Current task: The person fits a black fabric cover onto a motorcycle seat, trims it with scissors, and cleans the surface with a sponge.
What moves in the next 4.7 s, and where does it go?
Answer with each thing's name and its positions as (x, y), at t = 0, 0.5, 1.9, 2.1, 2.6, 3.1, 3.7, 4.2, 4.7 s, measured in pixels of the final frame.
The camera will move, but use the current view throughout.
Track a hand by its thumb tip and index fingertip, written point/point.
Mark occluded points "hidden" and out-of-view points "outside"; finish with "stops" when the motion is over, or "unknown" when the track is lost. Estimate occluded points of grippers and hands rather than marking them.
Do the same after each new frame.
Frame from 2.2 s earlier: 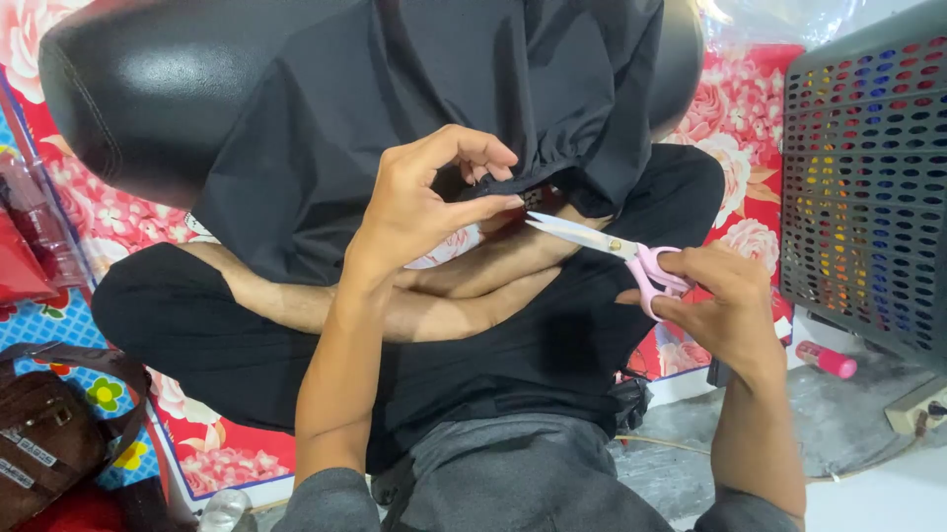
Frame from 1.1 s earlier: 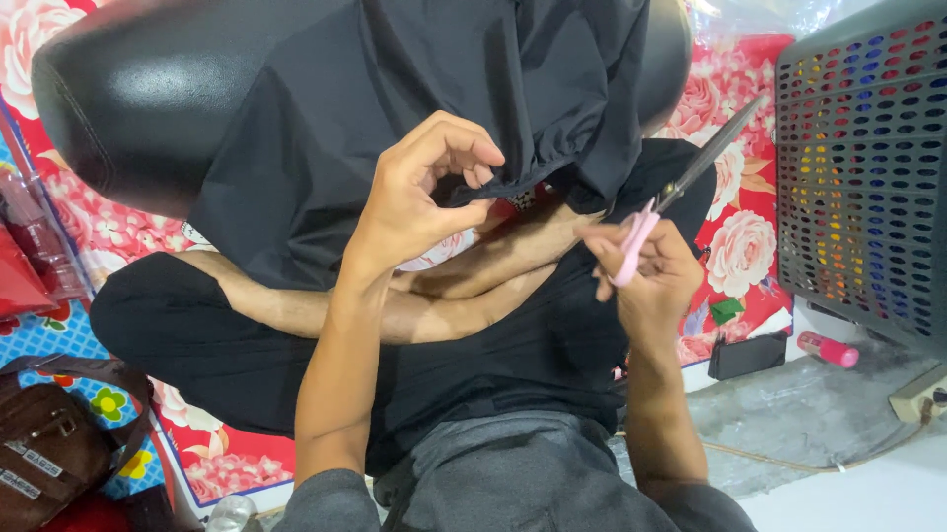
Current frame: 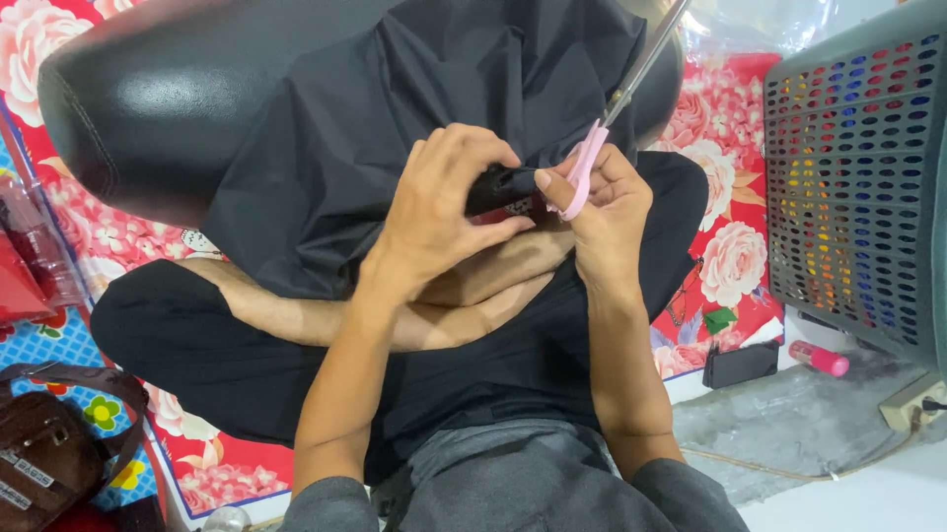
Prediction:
pink-handled scissors: (611, 111) (600, 105) (583, 133) (569, 138) (641, 127) (778, 219) (704, 264) (731, 272) (731, 272)
black fabric seat cover: (429, 109) (423, 113) (421, 107) (426, 103) (439, 104) (456, 95) (472, 106) (451, 105) (388, 115)
left hand: (534, 209)/(519, 157) (503, 167)/(502, 169) (480, 164)/(492, 177) (461, 149)/(467, 184) (457, 166)/(466, 155) (355, 111)/(346, 93) (405, 212)/(363, 143) (349, 282)/(326, 261) outside
right hand: (541, 166)/(564, 168) (536, 171)/(557, 168) (512, 184)/(539, 177) (514, 178)/(538, 174) (546, 156)/(577, 160) (743, 238)/(751, 250) (697, 287)/(699, 288) (531, 186)/(579, 150) (570, 174)/(590, 147)

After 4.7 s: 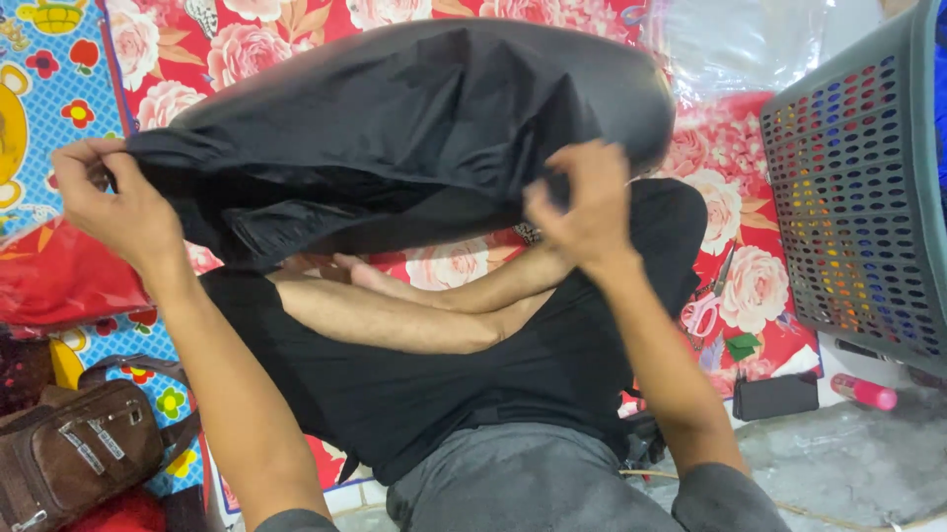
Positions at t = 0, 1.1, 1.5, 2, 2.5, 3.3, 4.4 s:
black fabric seat cover: (377, 140) (414, 138) (444, 128) (421, 122) (418, 128) (415, 132) (397, 123)
left hand: (107, 150)/(118, 149) (131, 223)/(139, 196) (300, 248)/(246, 173) (466, 180)/(431, 153) (424, 170)/(427, 166) (412, 170)/(427, 161) (380, 163)/(389, 164)
right hand: (539, 188)/(550, 163) (670, 121)/(668, 99) (471, 215)/(445, 184) (450, 150)/(444, 144) (457, 152)/(458, 164) (454, 156)/(457, 177) (462, 121)/(459, 140)

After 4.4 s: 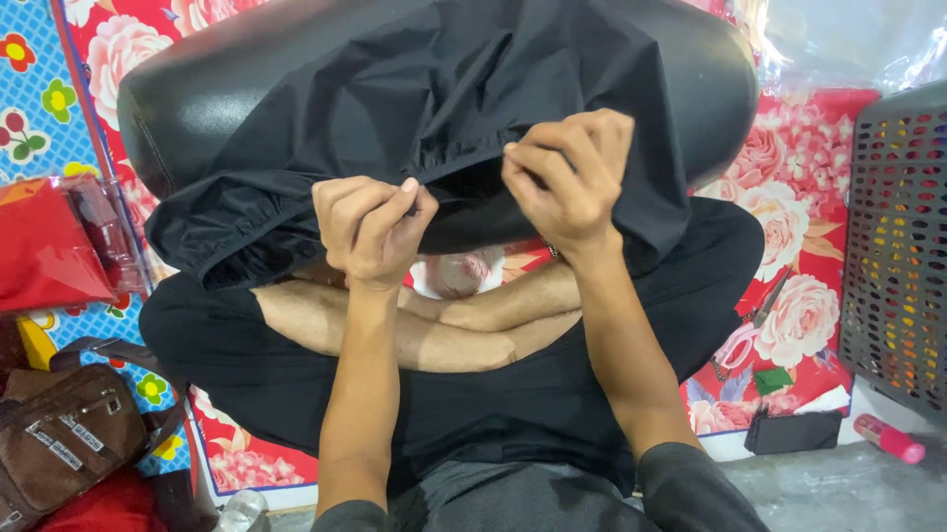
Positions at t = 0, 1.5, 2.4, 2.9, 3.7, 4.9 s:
black fabric seat cover: (429, 121) (439, 123) (428, 113) (420, 115) (399, 116) (396, 118)
left hand: (404, 171)/(416, 178) (415, 180)/(418, 154) (450, 154)/(460, 160) (394, 164)/(404, 168) (423, 170)/(435, 151) (371, 172)/(390, 158)
right hand: (514, 129)/(506, 153) (567, 156)/(559, 132) (525, 142)/(521, 169) (605, 108)/(591, 118) (583, 137)/(589, 119) (593, 116)/(600, 117)

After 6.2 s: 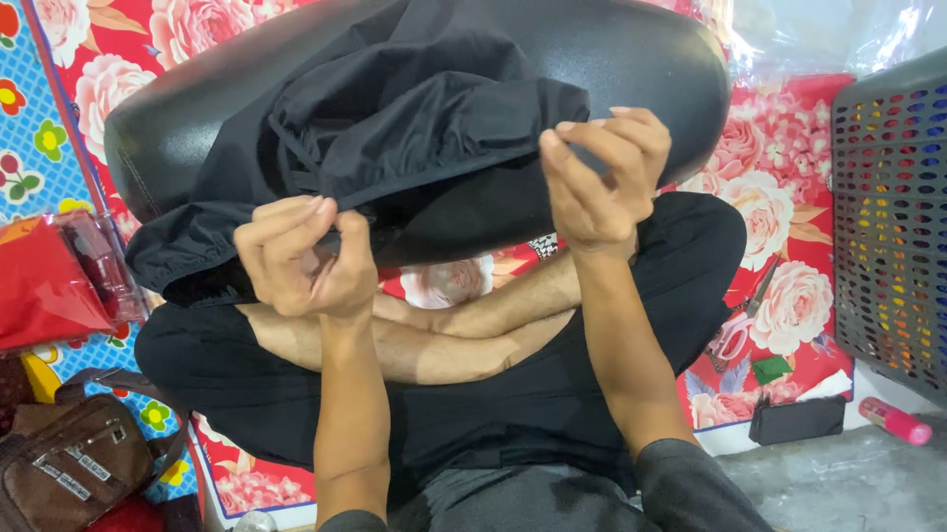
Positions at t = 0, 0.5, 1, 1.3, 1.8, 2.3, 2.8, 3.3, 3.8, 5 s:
black fabric seat cover: (363, 140) (366, 144) (358, 139) (363, 140) (362, 143) (359, 142) (373, 149) (367, 148) (458, 157) (471, 165)
left hand: (324, 191)/(330, 198) (294, 197)/(297, 203) (390, 191)/(381, 169) (358, 183)/(364, 193) (352, 182)/(358, 187) (400, 205)/(401, 185) (386, 205)/(371, 217) (409, 208)/(430, 213) (323, 216)/(315, 234) (366, 223)/(361, 188)
right hand: (536, 134)/(535, 138) (573, 133)/(576, 125) (543, 134)/(546, 115) (568, 122)/(564, 147) (571, 118)/(572, 146) (540, 164)/(529, 146) (579, 133)/(564, 153) (479, 200)/(470, 202) (589, 132)/(570, 143) (534, 192)/(532, 170)

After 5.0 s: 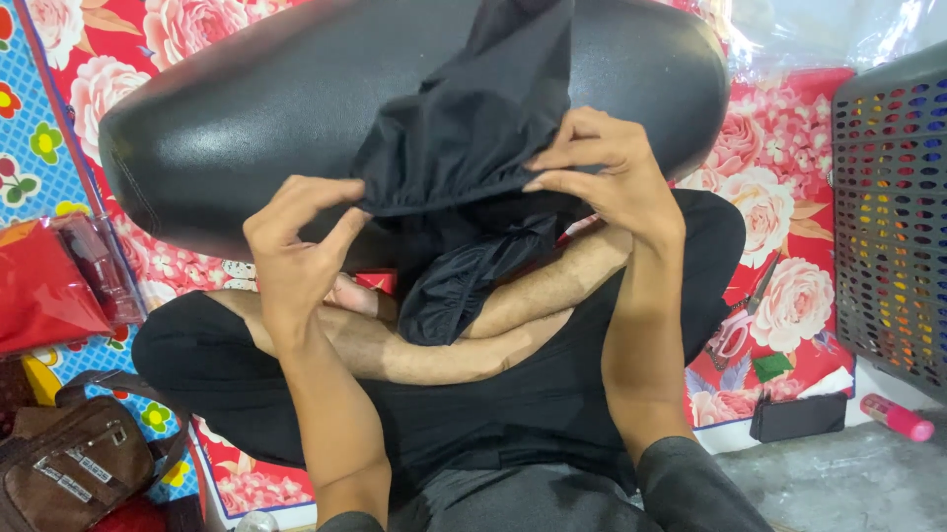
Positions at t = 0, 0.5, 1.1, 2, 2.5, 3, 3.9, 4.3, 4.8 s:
black fabric seat cover: (471, 163) (466, 166) (467, 167) (391, 149) (358, 154) (404, 145) (412, 142) (424, 155) (423, 162)
left hand: (364, 221)/(359, 187) (314, 195)/(321, 215) (389, 213)/(390, 189) (332, 186)/(336, 198) (245, 199)/(251, 210) (285, 210)/(273, 228) (345, 206)/(331, 170) (301, 198)/(316, 205) (289, 185)/(304, 183)
right hand: (534, 190)/(532, 168) (577, 131)/(568, 148) (536, 153)/(534, 127) (418, 213)/(441, 169) (519, 146)/(511, 158) (600, 107)/(597, 117) (529, 172)/(520, 152) (560, 133)/(555, 159) (562, 123)/(552, 139)

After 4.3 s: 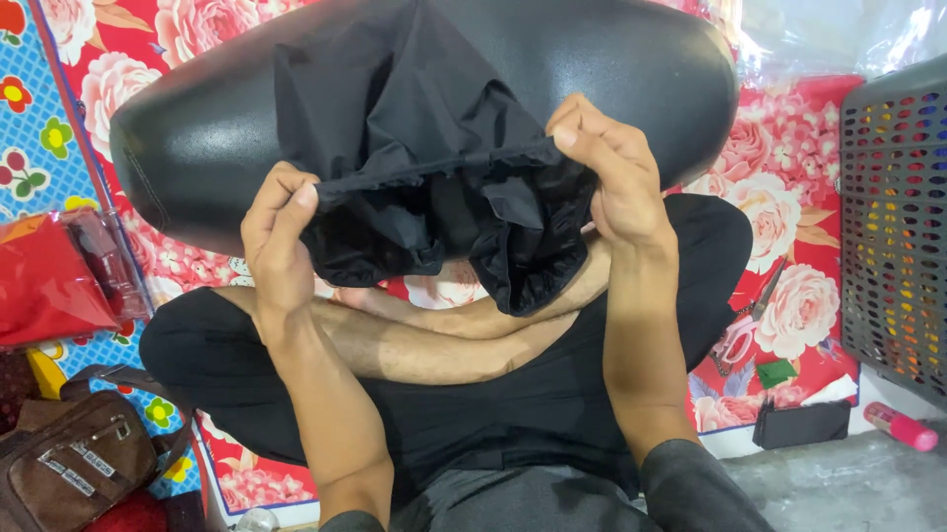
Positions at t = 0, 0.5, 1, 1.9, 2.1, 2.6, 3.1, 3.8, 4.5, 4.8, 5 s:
black fabric seat cover: (429, 155) (428, 162) (421, 156) (389, 155) (376, 156) (362, 155) (382, 160) (382, 163) (392, 163) (402, 172) (401, 172)
left hand: (306, 196)/(321, 204) (294, 183)/(309, 182) (363, 199)/(354, 174) (403, 184)/(416, 191) (328, 186)/(348, 191) (291, 190)/(310, 196) (261, 198)/(257, 209) (251, 195)/(270, 195) (350, 208)/(343, 206) (303, 183)/(308, 215) (296, 184)/(308, 198)
right hand: (566, 136)/(560, 162) (567, 126)/(558, 141) (533, 156)/(530, 142) (486, 180)/(477, 198) (481, 155)/(485, 178) (527, 138)/(511, 124) (568, 132)/(568, 129) (600, 122)/(581, 136) (566, 157)/(558, 154) (596, 121)/(590, 147) (594, 116)/(596, 144)

